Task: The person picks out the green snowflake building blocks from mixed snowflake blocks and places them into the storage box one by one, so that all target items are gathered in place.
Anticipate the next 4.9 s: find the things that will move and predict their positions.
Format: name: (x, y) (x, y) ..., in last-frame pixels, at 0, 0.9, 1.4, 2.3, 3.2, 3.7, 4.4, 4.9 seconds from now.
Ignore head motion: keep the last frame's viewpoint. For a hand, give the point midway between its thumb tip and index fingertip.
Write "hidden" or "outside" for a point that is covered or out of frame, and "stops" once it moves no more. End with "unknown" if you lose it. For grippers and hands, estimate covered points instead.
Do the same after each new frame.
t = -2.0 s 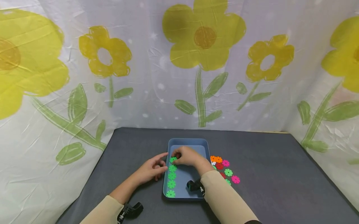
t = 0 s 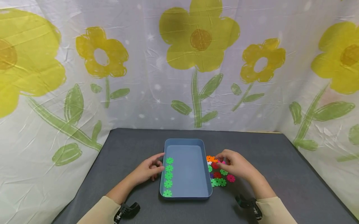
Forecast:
green snowflake block: (224, 172) (224, 172) (224, 171) (211, 153) (186, 144) (175, 146) (170, 154) (169, 155)
right hand: (211, 161) (219, 172) (221, 172) (208, 153) (183, 145) (173, 147) (167, 154) (167, 151)

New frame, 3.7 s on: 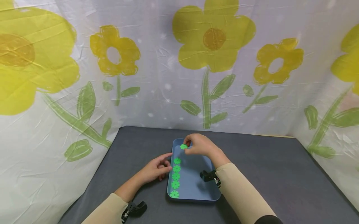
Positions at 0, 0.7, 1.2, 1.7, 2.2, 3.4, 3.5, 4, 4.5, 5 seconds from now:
green snowflake block: (184, 147) (178, 154) stops
green snowflake block: (219, 170) (219, 170) (219, 170) (219, 170) (219, 170) (219, 170) (219, 170) (219, 170) (221, 164) (215, 150)
right hand: (181, 147) (175, 154) (175, 151) (186, 146) (201, 151) (213, 170) (213, 170) (214, 170) (217, 164) (211, 151)

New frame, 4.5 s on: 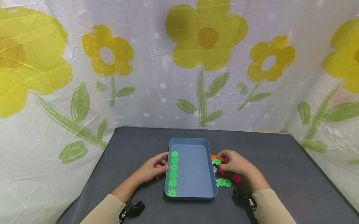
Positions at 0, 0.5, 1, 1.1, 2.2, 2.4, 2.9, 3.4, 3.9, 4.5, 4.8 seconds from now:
green snowflake block: (217, 162) (211, 148) (198, 141) (196, 141) (177, 147) stops
right hand: (214, 162) (207, 149) (195, 142) (193, 142) (174, 147) (173, 148) (174, 145) (181, 144) (193, 154) (215, 178) (221, 183)

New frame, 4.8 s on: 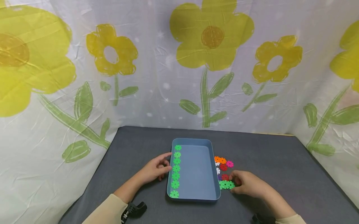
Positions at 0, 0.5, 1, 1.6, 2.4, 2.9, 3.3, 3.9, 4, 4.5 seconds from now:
green snowflake block: (231, 185) (232, 185) (231, 169) (213, 165) (187, 186) (185, 194) stops
right hand: (225, 185) (227, 186) (226, 170) (208, 166) (183, 187) (181, 193) (181, 187) (192, 177) (194, 176) (211, 177)

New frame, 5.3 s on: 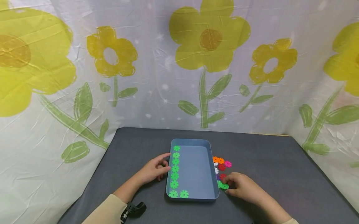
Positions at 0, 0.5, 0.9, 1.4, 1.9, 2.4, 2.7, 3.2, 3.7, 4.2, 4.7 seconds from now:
green snowflake block: (225, 185) (225, 187) (229, 179) (219, 168) (203, 167) (188, 175) (185, 182) stops
right hand: (219, 187) (220, 187) (223, 179) (215, 169) (198, 168) (184, 175) (181, 181) (179, 182) (186, 174) (199, 170) (215, 177)

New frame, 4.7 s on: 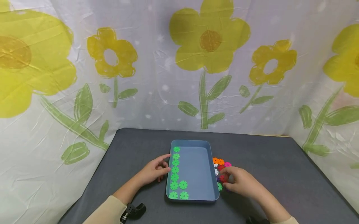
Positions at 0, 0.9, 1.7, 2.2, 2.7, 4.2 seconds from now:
green snowflake block: (220, 187) (220, 187) (215, 165) (199, 160) (187, 165) (183, 176)
right hand: (215, 178) (215, 186) (212, 167) (195, 162) (185, 165) (185, 160)

